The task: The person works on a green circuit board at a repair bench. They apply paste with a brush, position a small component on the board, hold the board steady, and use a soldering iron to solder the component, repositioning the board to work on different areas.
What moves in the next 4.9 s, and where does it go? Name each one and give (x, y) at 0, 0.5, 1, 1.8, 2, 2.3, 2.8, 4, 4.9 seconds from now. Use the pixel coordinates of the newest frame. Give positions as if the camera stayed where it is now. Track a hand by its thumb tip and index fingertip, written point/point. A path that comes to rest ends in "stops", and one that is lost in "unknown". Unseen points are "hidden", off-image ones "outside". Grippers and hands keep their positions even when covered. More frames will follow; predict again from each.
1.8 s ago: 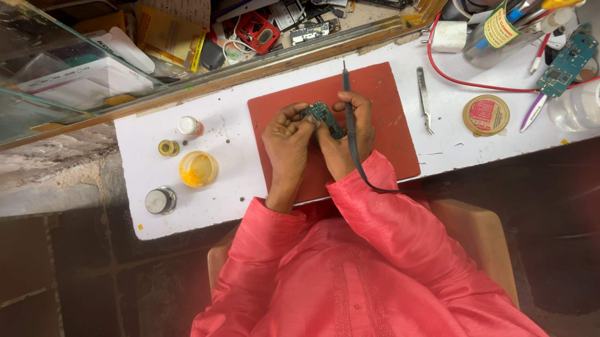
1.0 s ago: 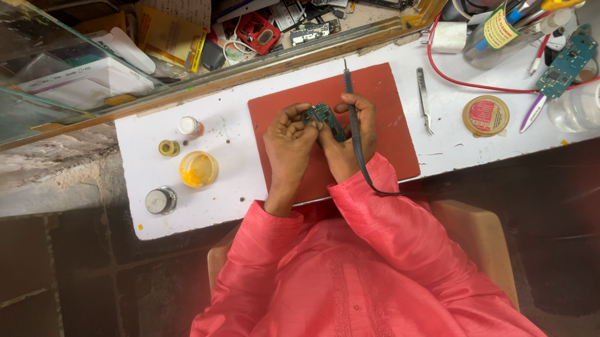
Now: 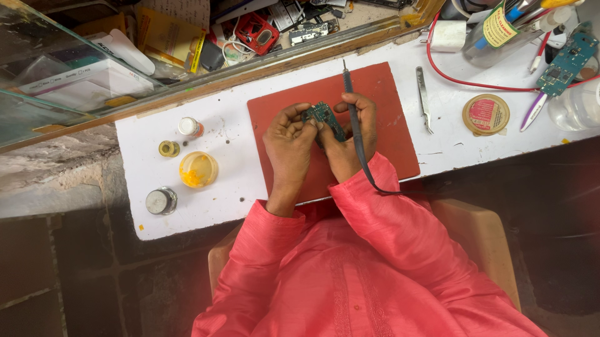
green circuit board: (328, 122) (329, 123) (329, 124) (330, 124) (330, 126) (330, 127) (330, 130) (327, 128) (328, 138)
dark gray soldering iron: (354, 120) (357, 118) (357, 118) (357, 118) (357, 118) (358, 120) (360, 121) (361, 121) (383, 163)
right hand: (318, 124)/(345, 97) (317, 127)/(346, 97) (317, 128)/(347, 97) (318, 133)/(346, 98) (314, 130)/(346, 99) (316, 132)/(346, 100) (321, 133)/(348, 98) (322, 132)/(347, 97) (378, 162)/(381, 142)

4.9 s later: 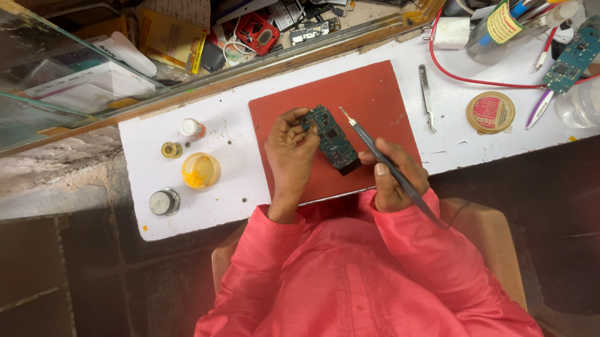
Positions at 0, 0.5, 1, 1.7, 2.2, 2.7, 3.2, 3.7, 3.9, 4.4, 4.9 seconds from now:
dark gray soldering iron: (385, 163) (369, 175) (367, 176) (366, 175) (367, 176) (367, 176) (371, 174) (370, 168) (368, 170) (362, 169) (360, 169)
right hand: (381, 162)/(384, 141) (356, 167)/(362, 159) (351, 168)/(357, 159) (350, 165)/(356, 158) (351, 166)/(356, 158) (351, 166)/(356, 158) (352, 162)/(359, 154) (351, 158)/(359, 150) (349, 159)/(356, 149) (344, 157)/(350, 147) (342, 157)/(348, 148)

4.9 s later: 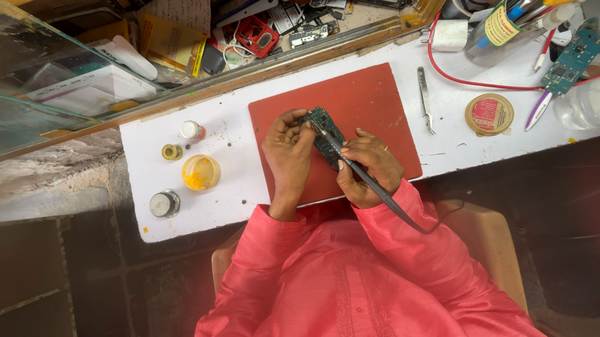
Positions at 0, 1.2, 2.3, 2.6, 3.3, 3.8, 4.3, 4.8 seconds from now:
dark gray soldering iron: (359, 171) (359, 171) (359, 171) (359, 171) (380, 164) (365, 164) stops
right hand: (341, 160)/(347, 151) (341, 158)/(347, 150) (341, 159)/(347, 151) (343, 159)/(348, 151) (355, 149)/(363, 141) (343, 149)/(351, 142) stops

